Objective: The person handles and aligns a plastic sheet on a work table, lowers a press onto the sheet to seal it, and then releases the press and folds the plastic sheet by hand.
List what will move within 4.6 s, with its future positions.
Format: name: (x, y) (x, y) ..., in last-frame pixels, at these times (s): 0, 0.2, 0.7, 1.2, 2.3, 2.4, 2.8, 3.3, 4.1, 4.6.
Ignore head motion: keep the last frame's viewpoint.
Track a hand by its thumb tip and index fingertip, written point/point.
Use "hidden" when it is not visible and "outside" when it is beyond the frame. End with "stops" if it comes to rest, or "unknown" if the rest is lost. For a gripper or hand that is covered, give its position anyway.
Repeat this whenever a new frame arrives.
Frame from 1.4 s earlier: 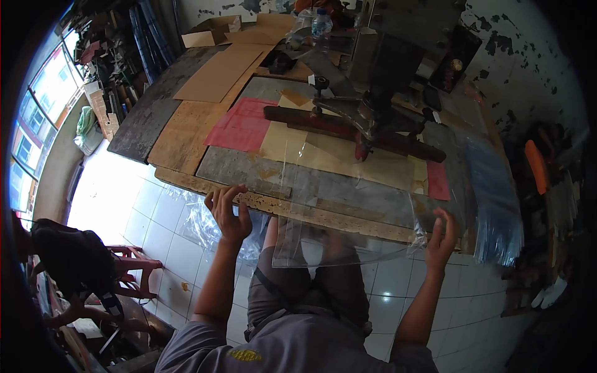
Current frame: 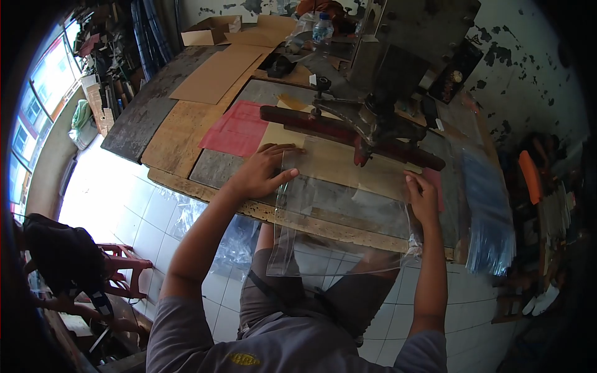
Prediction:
clear plastic sheet: (345, 213) (345, 211) (343, 233) (355, 238) stops
left hand: (297, 173)/(300, 153) (296, 172)/(296, 154) (291, 175)/(293, 161) (300, 193)/(300, 164) (298, 196)/(301, 174) (298, 196)/(301, 173) (297, 193)/(298, 163) (296, 192)/(297, 163) (297, 196)/(298, 164) (299, 197)/(302, 178)
right hand: (407, 178)/(406, 173) (406, 180)/(406, 173) (414, 206)/(419, 191) (424, 226)/(432, 214) (423, 221)/(430, 211) (423, 221)/(430, 211) (420, 222)/(426, 212) (417, 223)/(423, 214) (420, 228)/(431, 204) (418, 225)/(428, 207)

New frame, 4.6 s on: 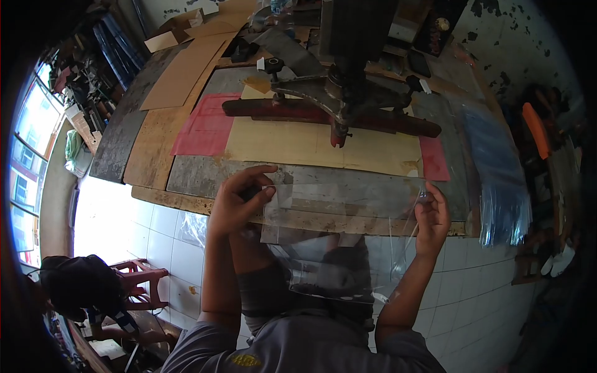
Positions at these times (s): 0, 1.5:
clear plastic sheet: (341, 233) (345, 245)
left hand: (271, 193)/(272, 171) (372, 222)/(392, 190)
right hand: (418, 205)/(427, 183) (400, 210)/(407, 189)

